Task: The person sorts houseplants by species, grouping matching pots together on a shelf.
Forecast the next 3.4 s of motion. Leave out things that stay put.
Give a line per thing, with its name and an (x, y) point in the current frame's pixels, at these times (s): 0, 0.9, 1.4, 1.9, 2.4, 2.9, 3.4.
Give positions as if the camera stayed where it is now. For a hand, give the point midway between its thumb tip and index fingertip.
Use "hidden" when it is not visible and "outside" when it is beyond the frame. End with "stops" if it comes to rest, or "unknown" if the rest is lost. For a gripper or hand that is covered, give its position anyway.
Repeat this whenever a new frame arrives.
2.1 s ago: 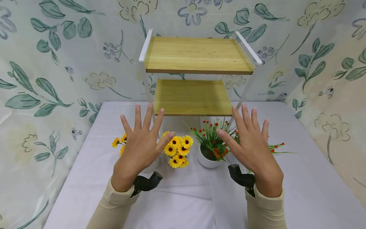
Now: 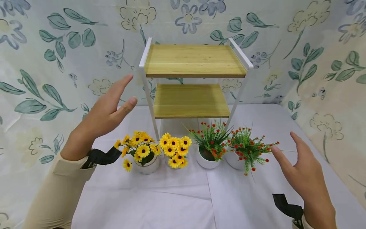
left hand: (138, 87) (148, 52) (152, 51) (152, 52) (151, 56) stops
right hand: (288, 141) (287, 161) (266, 162) (256, 159) (253, 150) stops

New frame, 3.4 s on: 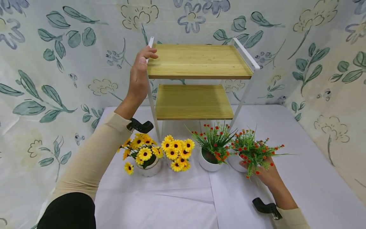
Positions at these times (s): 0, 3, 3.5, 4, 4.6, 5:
red-flowered plant in ribbed white pot: (244, 155) hidden hidden (258, 84) (230, 51) (205, 40)

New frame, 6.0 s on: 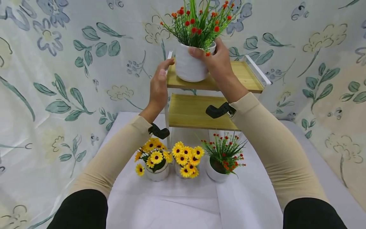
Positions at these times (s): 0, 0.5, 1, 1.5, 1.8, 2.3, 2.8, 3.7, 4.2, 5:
right hand: (201, 42) (196, 42) (197, 44) (199, 43) (209, 44) (220, 49) (231, 61) (252, 96) (258, 114) (262, 135)

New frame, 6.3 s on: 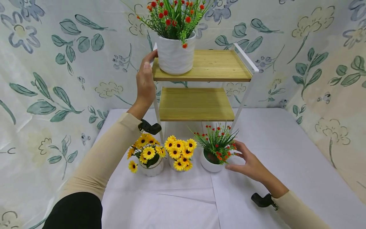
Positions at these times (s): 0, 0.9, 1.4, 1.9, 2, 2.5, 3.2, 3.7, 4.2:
red-flowered plant in smooth round white pot: (214, 155) (214, 155) (214, 155) (214, 154) (214, 154) (216, 154) (222, 154) (227, 153) (231, 148)
right hand: (232, 153) (225, 156) (222, 156) (220, 156) (220, 156) (223, 155) (228, 156) (233, 156) (236, 150)

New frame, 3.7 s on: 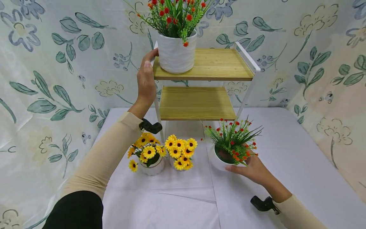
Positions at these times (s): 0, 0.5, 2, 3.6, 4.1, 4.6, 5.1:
red-flowered plant in smooth round white pot: (228, 153) (233, 148) (252, 124) hidden (251, 46) (241, 44) (236, 46)
right hand: (234, 155) (237, 150) (261, 126) unknown

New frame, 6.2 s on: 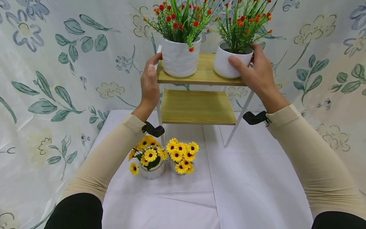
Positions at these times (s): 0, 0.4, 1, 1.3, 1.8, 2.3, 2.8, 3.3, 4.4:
right hand: (242, 51) (242, 50) (246, 50) (247, 50) (247, 53) (250, 65) (254, 77) (252, 100) (229, 135)

